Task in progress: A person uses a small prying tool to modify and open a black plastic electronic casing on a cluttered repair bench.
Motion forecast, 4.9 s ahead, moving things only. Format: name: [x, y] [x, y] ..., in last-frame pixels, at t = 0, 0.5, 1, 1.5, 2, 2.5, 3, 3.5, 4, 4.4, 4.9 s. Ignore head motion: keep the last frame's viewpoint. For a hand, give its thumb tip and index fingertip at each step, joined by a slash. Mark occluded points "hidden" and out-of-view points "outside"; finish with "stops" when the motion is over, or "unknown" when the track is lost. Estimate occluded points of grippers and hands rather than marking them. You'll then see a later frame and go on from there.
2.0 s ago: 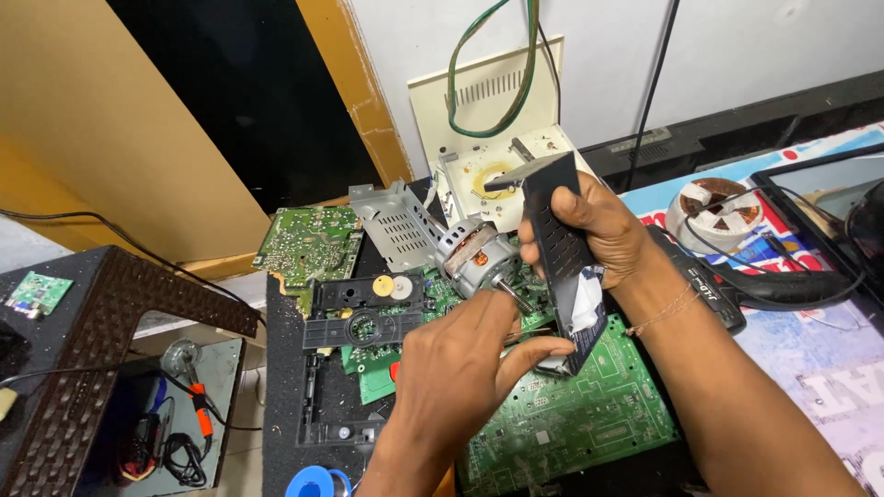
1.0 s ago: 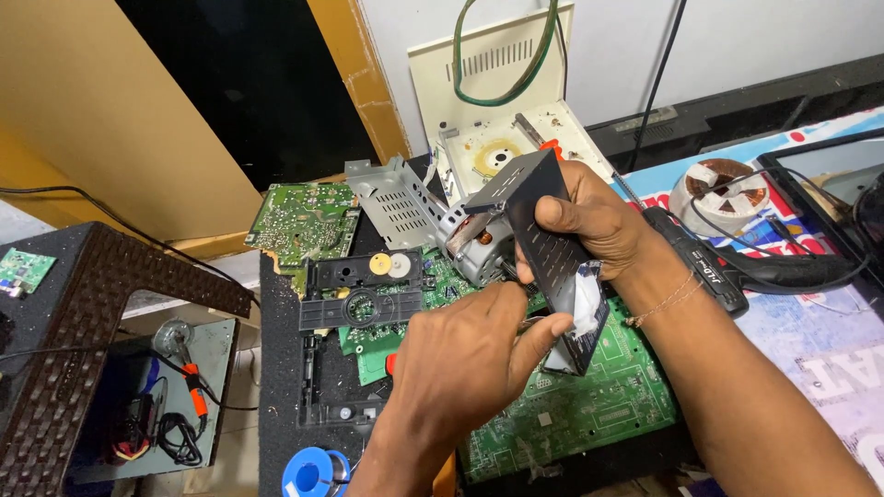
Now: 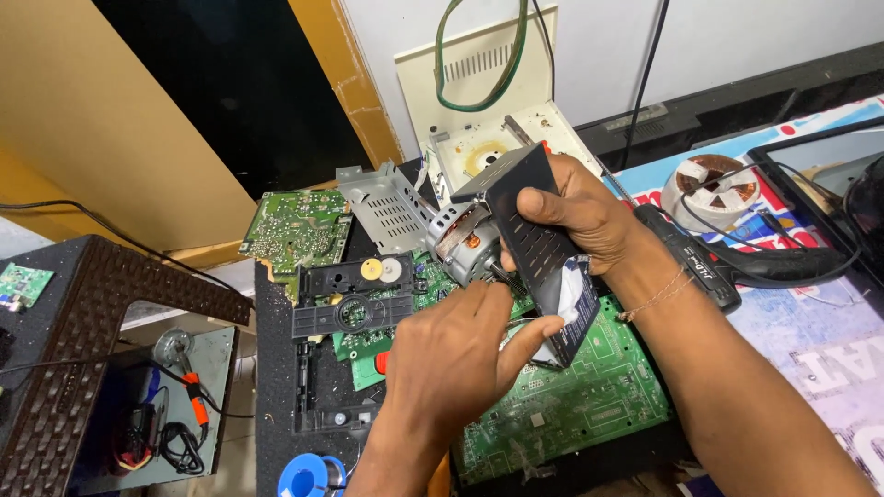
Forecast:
black slotted plastic casing: [541, 253] [546, 241] [547, 239] [538, 248] [536, 244] [544, 229] [531, 232] [530, 235] [530, 234] [541, 228] [566, 236]
red-handled prying tool: [460, 342] [469, 353] [463, 341] [465, 345] [462, 353] [459, 344] [447, 338] [447, 344] [451, 347] [465, 360] [468, 347]
left hand: [552, 322]/[494, 330] [577, 351]/[513, 354] [571, 351]/[489, 341] [564, 343]/[497, 340] [556, 331]/[500, 344] [568, 344]/[489, 341] [526, 304]/[475, 319] [518, 302]/[483, 326] [530, 308]/[488, 327] [567, 334]/[515, 349] [566, 342]/[493, 344]
right hand: [521, 202]/[509, 213] [530, 192]/[516, 192] [531, 181]/[520, 192] [524, 199]/[508, 205] [521, 194]/[512, 198] [530, 175]/[517, 166] [506, 175]/[503, 179] [500, 174]/[505, 177] [499, 176]/[504, 177] [516, 166]/[516, 169] [560, 154]/[544, 178]

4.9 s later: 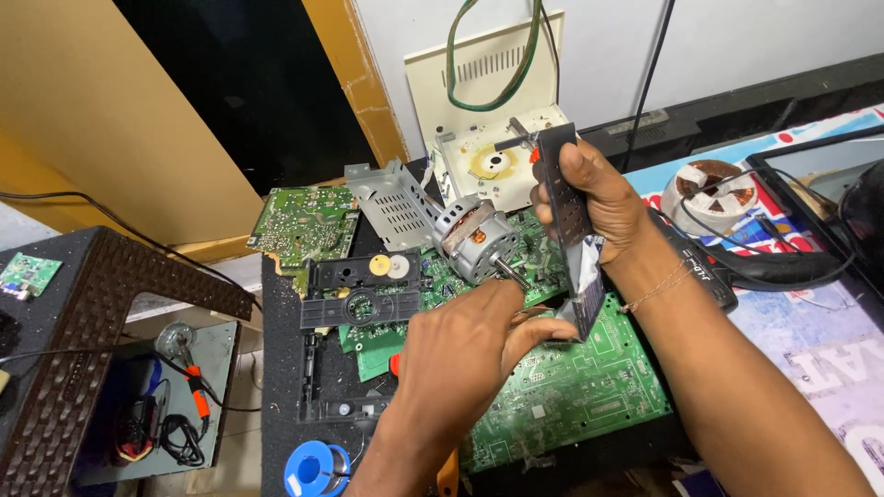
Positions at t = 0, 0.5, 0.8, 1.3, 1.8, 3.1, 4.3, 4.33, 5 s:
black slotted plastic casing: [569, 232] [558, 233] [551, 235] [553, 223] [553, 216] [550, 217] [536, 223] [536, 222] [561, 199]
red-handled prying tool: [474, 335] [484, 337] [482, 340] [474, 336] [473, 333] [469, 331] [455, 327] [454, 326] [476, 321]
left hand: [568, 332]/[498, 333] [583, 355]/[506, 338] [584, 349]/[498, 342] [568, 338]/[499, 329] [566, 336]/[494, 330] [562, 335]/[491, 325] [523, 295]/[478, 325] [522, 295]/[477, 324] [539, 318]/[474, 318]
right hand: [565, 153]/[548, 176] [577, 147]/[540, 193] [565, 156]/[526, 200] [570, 148]/[534, 191] [561, 148]/[556, 182] [556, 141]/[546, 175] [532, 142]/[527, 167] [532, 141]/[530, 168] [586, 113]/[555, 151]

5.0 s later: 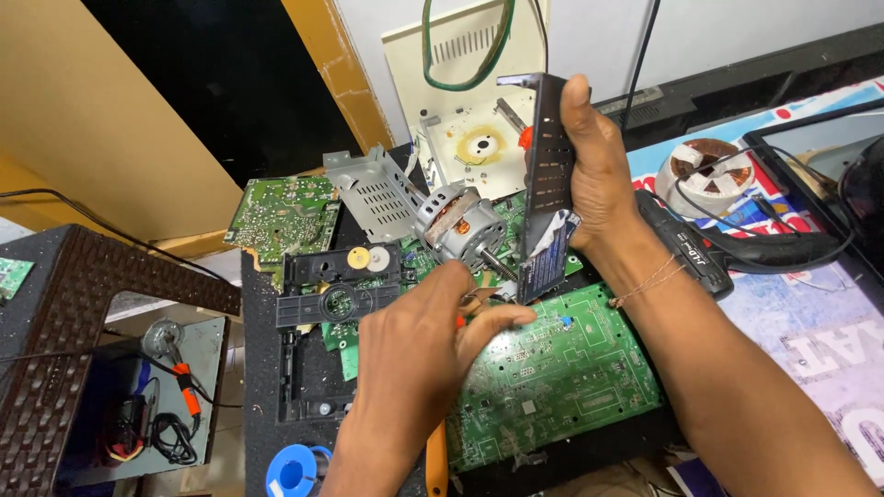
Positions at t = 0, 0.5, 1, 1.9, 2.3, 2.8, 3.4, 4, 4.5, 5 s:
black slotted plastic casing: [548, 188] [554, 180] [568, 188] [561, 183] [563, 183] [567, 182] [566, 182] stops
left hand: [526, 316]/[459, 317] [521, 312]/[462, 322] [519, 309]/[460, 324] [505, 301]/[460, 323] [502, 297]/[454, 324] [498, 293]/[449, 330] [496, 293]/[450, 325] [496, 294]/[454, 317] [502, 297]/[463, 329] [507, 298]/[458, 318]
right hand: [573, 93]/[542, 135] [603, 86]/[547, 92] [632, 94]/[559, 168] [639, 98]/[567, 83] [640, 99]/[572, 75] [650, 103]/[581, 77] [648, 103]/[568, 107] [646, 103]/[578, 95] [642, 107]/[573, 168] [646, 104]/[572, 167]

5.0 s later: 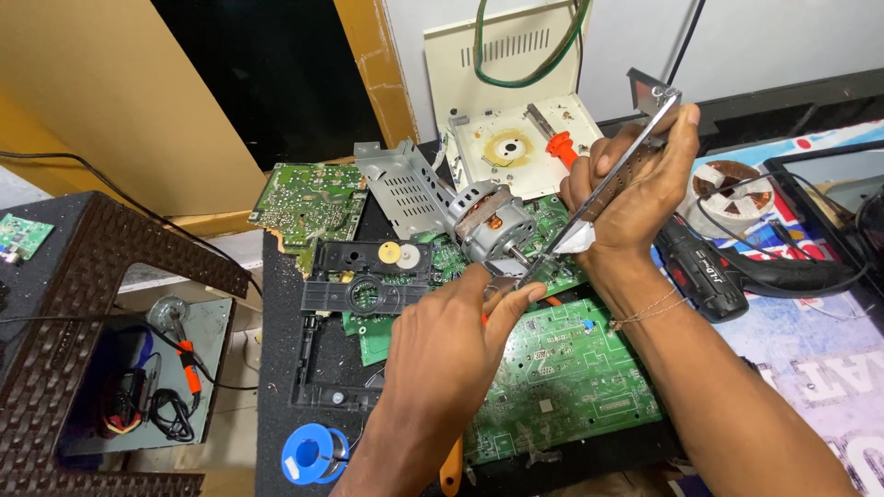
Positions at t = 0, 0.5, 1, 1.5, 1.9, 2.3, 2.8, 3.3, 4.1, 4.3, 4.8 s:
black slotted plastic casing: [601, 189] [605, 193] [595, 185] [596, 181] [597, 182] [597, 182] [602, 180] [566, 213] [537, 220] [531, 204] [522, 209]
red-handled prying tool: [479, 320] [486, 325] [481, 319] [481, 318] [485, 320] [480, 318] [486, 324] [485, 343] [449, 335] [463, 325] [451, 333]
left hand: [538, 295]/[484, 312] [544, 293]/[492, 330] [543, 290]/[486, 312] [533, 284]/[482, 312] [531, 281]/[488, 315] [528, 278]/[482, 312] [533, 284]/[500, 311] [571, 325]/[506, 328] [518, 283]/[481, 310] [513, 277]/[483, 315] [524, 280]/[475, 319]
right hand: [695, 115]/[614, 172] [683, 115]/[609, 177] [670, 116]/[604, 170] [673, 115]/[612, 163] [674, 115]/[607, 121] [682, 118]/[614, 95] [684, 113]/[613, 156] [584, 106]/[559, 157] [566, 116]/[508, 141] [563, 148]/[479, 153] [570, 122]/[454, 192]

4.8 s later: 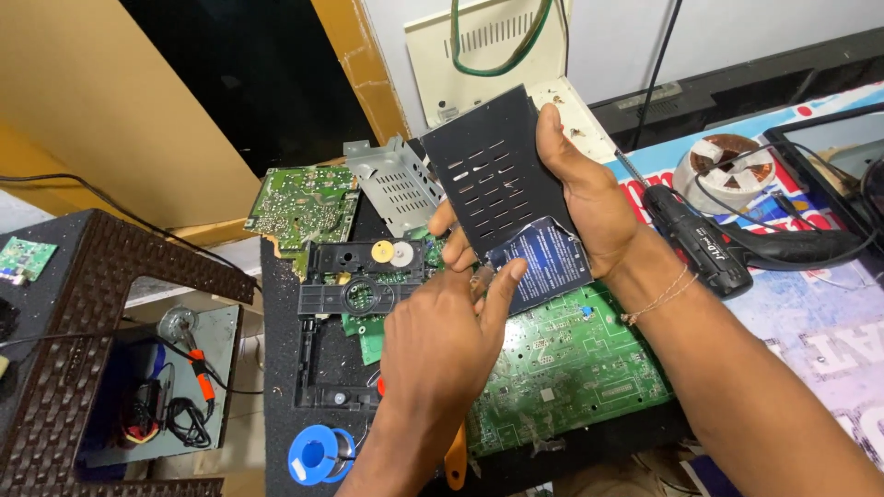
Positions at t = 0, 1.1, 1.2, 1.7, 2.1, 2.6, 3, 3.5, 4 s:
black slotted plastic casing: [507, 200] [516, 215] [517, 215] [521, 225] [527, 228] [521, 199] [508, 203] [487, 215] [493, 223]
red-handled prying tool: [447, 329] [452, 338] [452, 339] [456, 339] [460, 340] [439, 329] [432, 317] [438, 322] [447, 330]
left hand: [517, 271]/[472, 313] [533, 280]/[482, 310] [533, 282]/[481, 296] [541, 288]/[490, 309] [549, 292]/[497, 322] [544, 284]/[474, 312] [546, 286]/[450, 228] [533, 272]/[463, 288] [536, 278]/[489, 309]
right hand: [549, 108]/[438, 188] [516, 122]/[464, 218] [520, 121]/[460, 222] [506, 127]/[456, 230] [504, 128]/[457, 234] [552, 101]/[446, 162] [534, 139]/[437, 192] [507, 155]/[442, 214] [508, 177]/[447, 258]

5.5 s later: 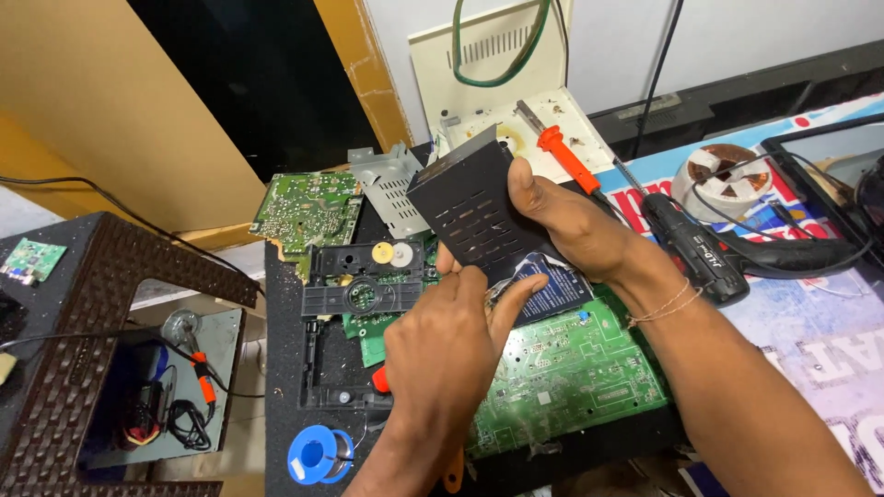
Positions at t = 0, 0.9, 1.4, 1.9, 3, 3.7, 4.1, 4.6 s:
black slotted plastic casing: [495, 226] [506, 228] [525, 205] [482, 224] [485, 232] [487, 229] [477, 238] [486, 261]
red-handled prying tool: [442, 333] [426, 331] [465, 304] [474, 311] [461, 329] [482, 329] [475, 335] [479, 344]
left hand: [540, 287]/[475, 312] [550, 287]/[469, 324] [551, 289]/[474, 301] [530, 279]/[501, 267] [492, 301]/[510, 297] [530, 316]/[526, 270] [513, 304]/[524, 304] [505, 330]/[525, 353]
right hand: [510, 165]/[456, 221] [535, 133]/[463, 179] [589, 115]/[457, 169] [511, 167]/[447, 189] [505, 182]/[462, 239] [513, 153]/[439, 224] [479, 217]/[436, 271] [466, 243]/[455, 266]

